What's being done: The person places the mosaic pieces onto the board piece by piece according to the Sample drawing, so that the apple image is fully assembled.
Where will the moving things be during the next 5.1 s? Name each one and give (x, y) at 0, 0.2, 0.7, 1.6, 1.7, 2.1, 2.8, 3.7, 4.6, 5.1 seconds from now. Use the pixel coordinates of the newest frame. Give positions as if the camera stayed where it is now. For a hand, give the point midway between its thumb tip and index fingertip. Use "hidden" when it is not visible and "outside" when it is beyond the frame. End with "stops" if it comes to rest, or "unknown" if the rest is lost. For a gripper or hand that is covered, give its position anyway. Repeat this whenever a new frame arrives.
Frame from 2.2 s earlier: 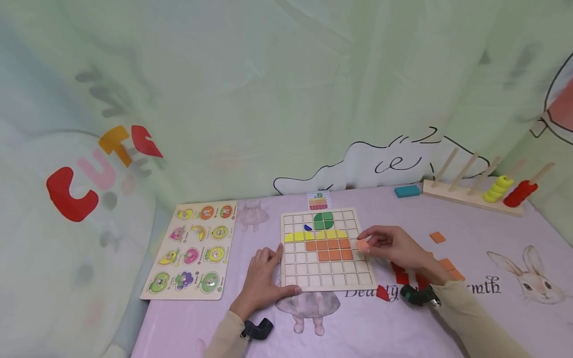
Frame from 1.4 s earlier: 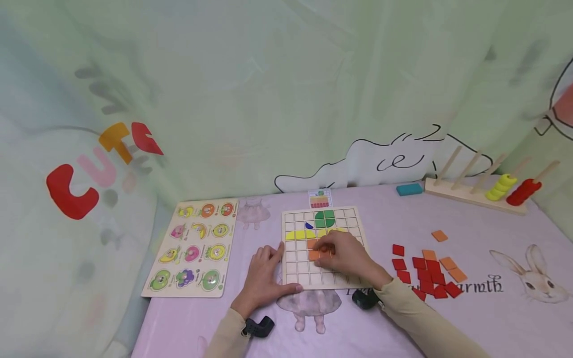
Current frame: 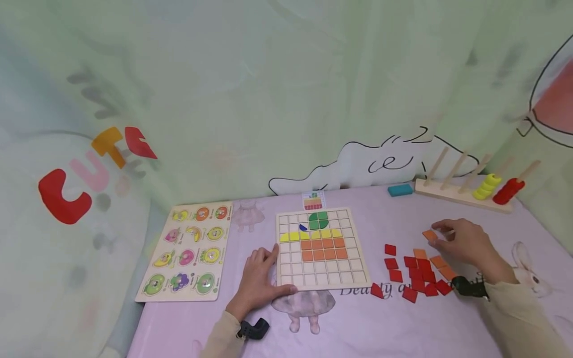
orange square tile: (430, 235) (427, 234) (402, 231) (303, 236) (299, 238) (294, 244) stops
orange square tile: (420, 255) (420, 255) (420, 255) (420, 255) (420, 255) (420, 255) (420, 255) (420, 255) (332, 238) (297, 252)
right hand: (447, 235) (444, 237) (414, 229) (318, 236) (315, 239) (310, 245) (325, 243) (430, 253) (346, 238) (312, 253)

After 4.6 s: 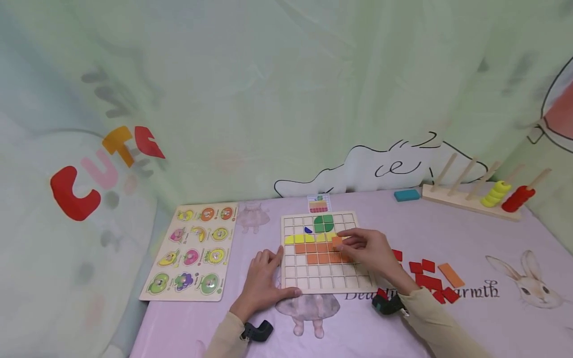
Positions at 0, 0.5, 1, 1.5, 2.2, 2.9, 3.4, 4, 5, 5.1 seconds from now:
orange square tile: (338, 242) (302, 255) (301, 259) stops
orange square tile: (446, 270) (446, 270) (446, 270) (446, 270) (446, 269) (437, 254) (360, 237) (293, 248) stops
right hand: (352, 242) (317, 256) (314, 259) (329, 254) (459, 272) (447, 252) (375, 237) (309, 248) stops

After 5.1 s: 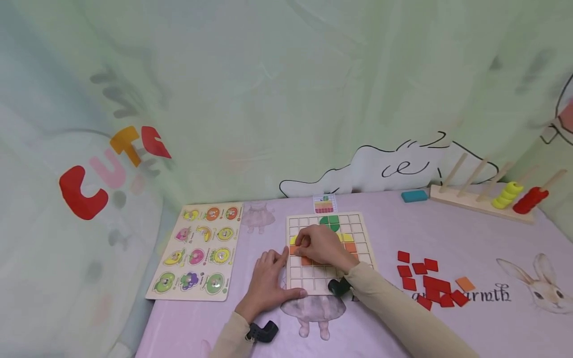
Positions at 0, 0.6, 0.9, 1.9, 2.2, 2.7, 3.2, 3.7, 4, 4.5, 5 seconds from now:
orange square tile: (466, 284) (466, 284) (466, 284) (459, 284) (439, 263) (375, 249) (311, 250) (295, 260) stops
right hand: (310, 249) (366, 243) (431, 254) (466, 280) (449, 257) (388, 247) (327, 251) (308, 261) (309, 260) (314, 260) (378, 252)

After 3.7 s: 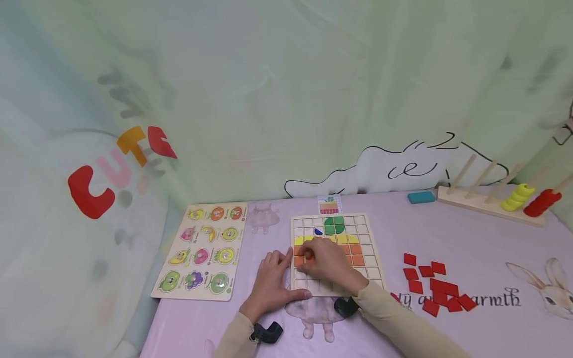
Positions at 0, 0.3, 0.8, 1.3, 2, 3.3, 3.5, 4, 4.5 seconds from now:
red square tile: (410, 260) (410, 260) (410, 260) (409, 260) (407, 261) (304, 267) (299, 269) stops
right hand: (312, 262) (313, 261) (319, 261) (384, 254) (415, 261) (319, 270) (316, 273) (313, 273) (342, 263)

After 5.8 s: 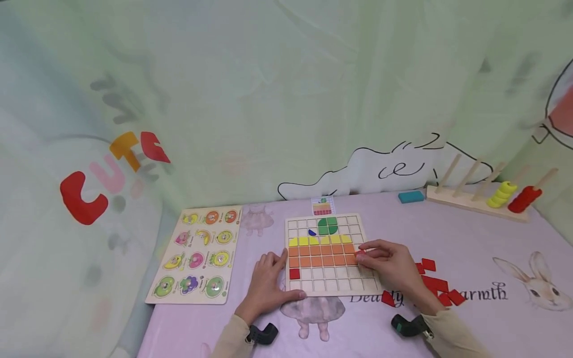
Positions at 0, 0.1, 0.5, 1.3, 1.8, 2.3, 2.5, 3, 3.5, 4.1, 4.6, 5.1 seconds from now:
red square tile: (360, 255) (349, 256) (317, 263) (306, 273) stops
red square tile: (429, 265) (429, 265) (429, 265) (429, 265) (429, 265) (429, 265) (428, 264) (405, 268) (400, 267) (372, 250) (328, 267) (317, 272)
right hand: (369, 252) (361, 252) (331, 264) (320, 272) (333, 268) (432, 258) (437, 263) (422, 266) (416, 265) (382, 248) (340, 268) (330, 274)

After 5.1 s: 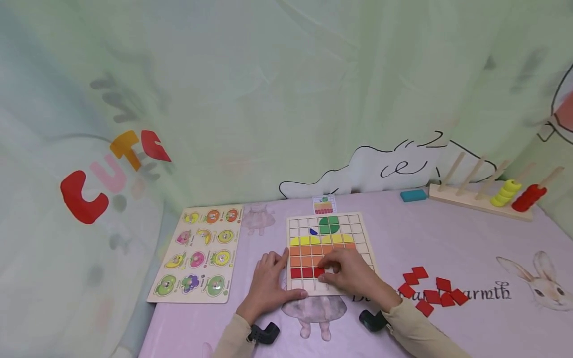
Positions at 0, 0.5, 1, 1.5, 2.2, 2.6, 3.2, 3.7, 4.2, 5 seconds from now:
red square tile: (420, 272) (420, 272) (420, 272) (423, 274) (402, 249) (368, 253) (331, 271) stops
right hand: (331, 273) (338, 270) (412, 271) (428, 275) (414, 245) (381, 253) (343, 272) (344, 272) (399, 263) (414, 271)

